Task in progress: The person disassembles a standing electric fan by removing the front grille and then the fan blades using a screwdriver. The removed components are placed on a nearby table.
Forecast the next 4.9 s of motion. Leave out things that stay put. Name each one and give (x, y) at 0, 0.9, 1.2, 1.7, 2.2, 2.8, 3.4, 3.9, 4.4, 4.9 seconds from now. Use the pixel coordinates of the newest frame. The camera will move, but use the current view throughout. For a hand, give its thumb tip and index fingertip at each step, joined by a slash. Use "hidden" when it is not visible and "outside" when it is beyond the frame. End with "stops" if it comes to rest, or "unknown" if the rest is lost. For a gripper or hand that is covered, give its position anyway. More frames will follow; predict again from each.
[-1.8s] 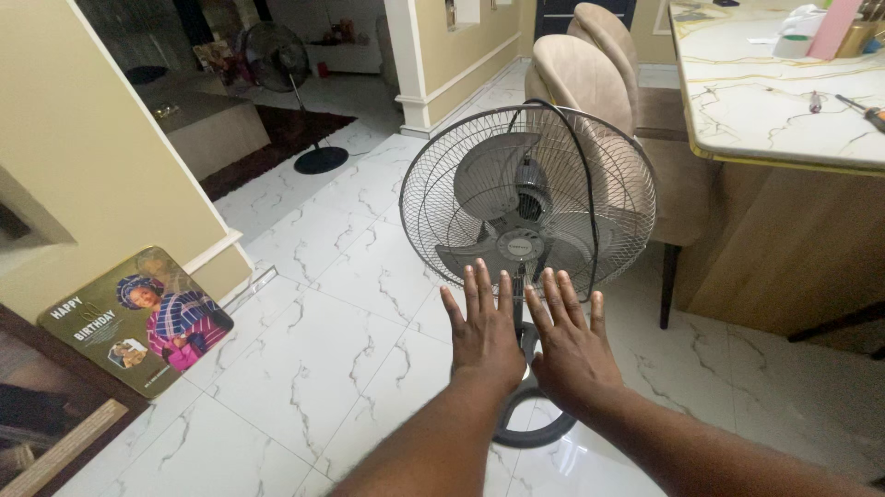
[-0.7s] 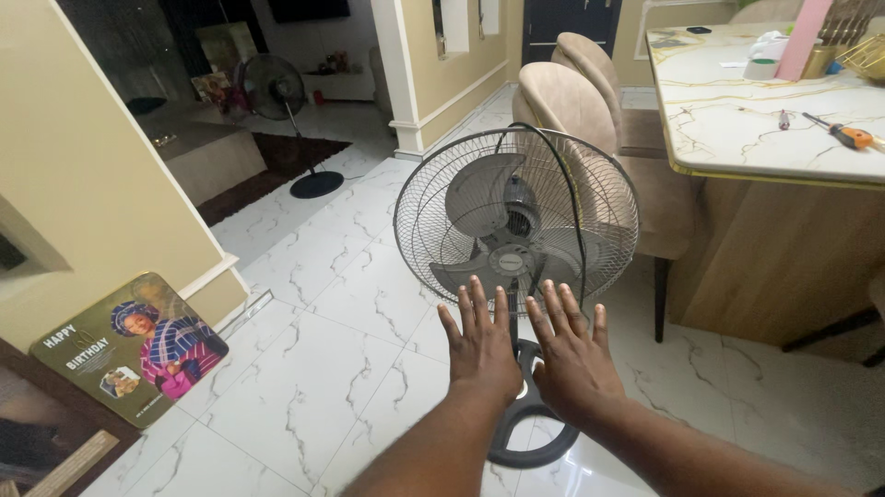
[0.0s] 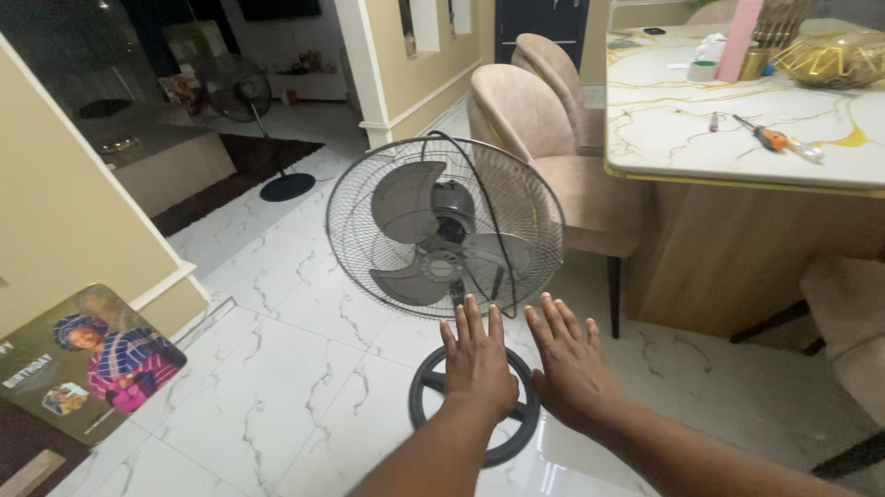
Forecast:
black standing fan with wire grille: (447, 257) (447, 257) (447, 257) (447, 257) (448, 248) (447, 246) (447, 243) (451, 234) (457, 248) (457, 248)
black power cord with plug: (489, 210) (489, 210) (489, 210) (491, 215) (504, 213) (548, 209) (606, 166) (611, 189) (569, 152) (545, 151)
left hand: (507, 378)/(489, 304) (583, 445)/(563, 423) (549, 358)/(527, 344) (445, 163)/(428, 137) (473, 169)/(439, 127) (472, 177)/(441, 133) (470, 177)/(439, 133) (471, 159)/(441, 126) (476, 147)/(476, 145) (505, 73)/(505, 76)
right hand: (540, 376)/(531, 310) (563, 412)/(560, 367) (520, 335)/(517, 308) (463, 148)/(470, 138) (461, 143)/(472, 136) (521, 136)/(527, 141) (591, 117)/(593, 124) (596, 147)/(592, 159) (549, 99)/(541, 112) (513, 117)/(513, 111)

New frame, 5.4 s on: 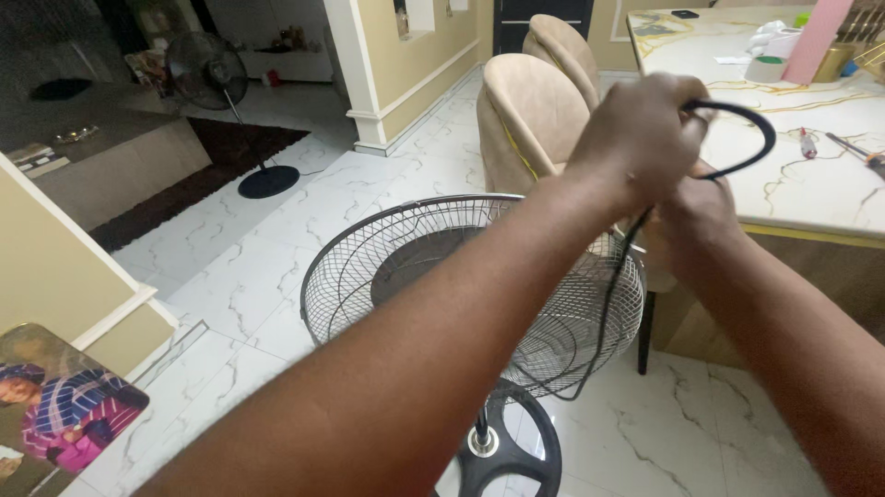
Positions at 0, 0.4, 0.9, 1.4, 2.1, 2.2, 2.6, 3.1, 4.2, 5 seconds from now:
black power cord with plug: (647, 214) (682, 387) (612, 461) (579, 482) outside (487, 477) outside outside outside outside
left hand: (707, 113)/(712, 114) (738, 310)/(730, 275) (614, 444)/(600, 408) (569, 442)/(554, 415) (547, 462)/(557, 473) (550, 469)/(556, 475) (557, 479)/(550, 474) (554, 495)/(536, 482) outside/(536, 496) outside/(602, 476)
right hand: (642, 157)/(639, 158) (730, 294)/(714, 292) (618, 405)/(608, 401) (581, 420)/(575, 419) (552, 468)/(544, 466) (549, 467)/(539, 467) (539, 462)/(528, 471) (550, 455)/(539, 476) (542, 474)/(532, 484) outside/(675, 493)

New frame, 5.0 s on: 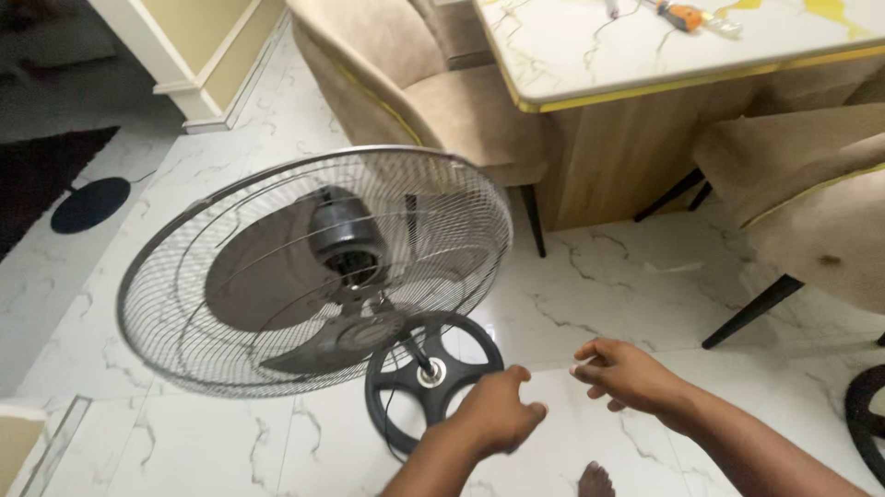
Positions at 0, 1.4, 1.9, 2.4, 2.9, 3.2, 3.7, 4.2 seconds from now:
black standing fan with wire grille: (353, 304) (353, 304) (353, 304) (353, 304) (379, 280) (365, 289) (357, 297) (357, 288)
left hand: (537, 411)/(518, 380) (701, 62)/(671, 32) (645, 42)/(623, 43) (572, 91)/(536, 89) (314, 192)/(156, 157) (221, 254)/(90, 231) (373, 206)/(340, 166) (409, 221)/(366, 170)
right hand: (577, 371)/(579, 362) (712, 66)/(709, 59) (633, 62)/(609, 56) (562, 101)/(530, 83) (424, 153)/(421, 134) (423, 148)/(431, 148) (449, 145)/(466, 151) (447, 183)/(448, 157)

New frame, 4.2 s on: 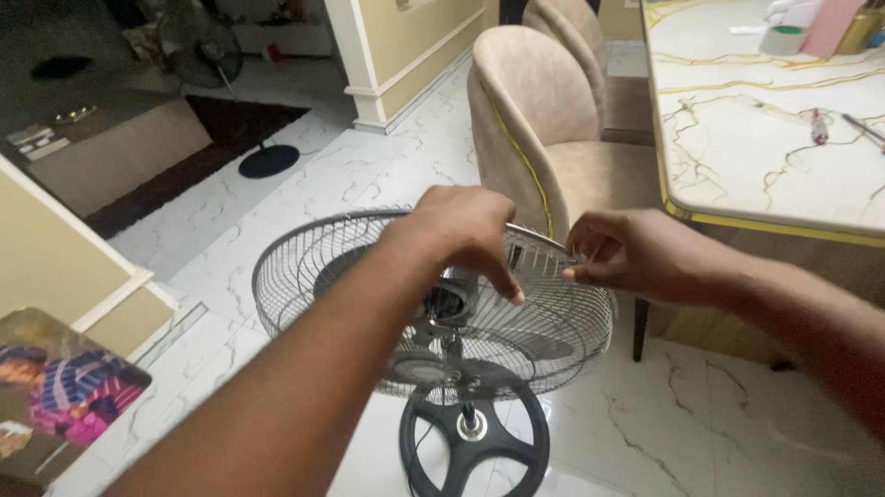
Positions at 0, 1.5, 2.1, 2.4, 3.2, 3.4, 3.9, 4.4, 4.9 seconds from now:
black standing fan with wire grille: (442, 334) (450, 331) (436, 326) (431, 331) (445, 330) (457, 334) (476, 332) stops
left hand: (512, 309)/(492, 242) (513, 312)/(504, 236) (516, 305)/(499, 231) (522, 301)/(495, 237) (544, 290)/(505, 233) (558, 260)/(532, 196) (250, 302)/(253, 303) (268, 317)/(278, 323) (264, 308)/(277, 338)
right hand: (564, 280)/(575, 253) (594, 300)/(581, 269) (572, 238)/(601, 273) (566, 231)/(596, 264) (579, 222)/(596, 243) (549, 205)/(563, 211) (517, 178)/(521, 211) (509, 178)/(515, 199) (510, 181)/(512, 202)

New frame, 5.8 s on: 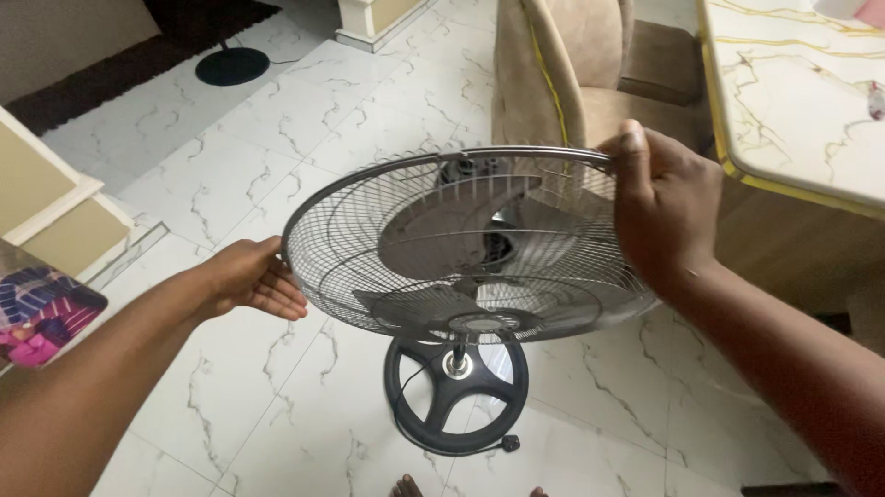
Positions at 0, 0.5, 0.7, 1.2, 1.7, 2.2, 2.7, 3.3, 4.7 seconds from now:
black standing fan with wire grille: (473, 283) (486, 278) (485, 273) (461, 271) (447, 264) (450, 259) (461, 259) (459, 263) (437, 257)
left hand: (279, 236)/(297, 285) (280, 240)/(289, 272) (283, 245)/(285, 262) (293, 247)/(274, 268) (290, 241)/(260, 258) (290, 239)/(254, 251) (296, 237)/(282, 261) (304, 226)/(277, 250) (288, 229)/(267, 271)
right hand: (632, 125)/(605, 153) (636, 108)/(610, 137) (637, 106)/(614, 137) (632, 109)/(608, 134) (639, 107)/(611, 139) (646, 107)/(614, 147) (647, 109)/(615, 137) (652, 107)/(618, 139) (650, 95)/(622, 124)

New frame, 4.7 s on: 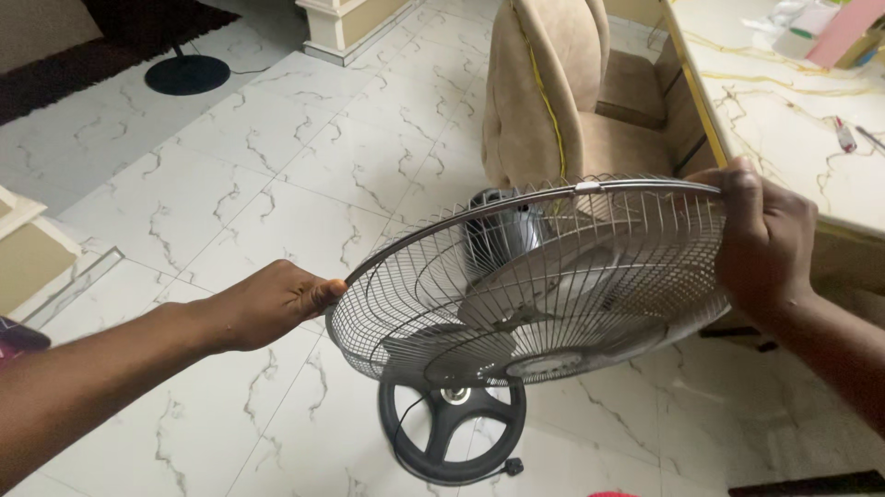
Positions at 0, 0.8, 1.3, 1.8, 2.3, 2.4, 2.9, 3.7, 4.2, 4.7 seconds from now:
black standing fan with wire grille: (514, 315) (575, 334) (593, 340) (609, 339) (616, 338) (621, 341) (579, 327) (579, 326) (564, 316) (623, 340)
left hand: (345, 285)/(308, 326) (352, 256)/(330, 293) (557, 207)/(491, 197) (557, 217)/(489, 213) (559, 215)/(495, 216) (567, 215)/(500, 216) (568, 223)/(499, 226) (549, 224)/(487, 225) (568, 224)/(499, 223) (588, 227)/(509, 222)
right hand: (744, 162)/(695, 180) (755, 183)/(710, 200) (799, 228)/(776, 218) (684, 311)/(655, 324) (664, 318)/(640, 334) (664, 317)/(640, 334) (657, 307)/(643, 329) (674, 315)/(642, 325) (651, 307)/(640, 312) (744, 265)/(767, 198)

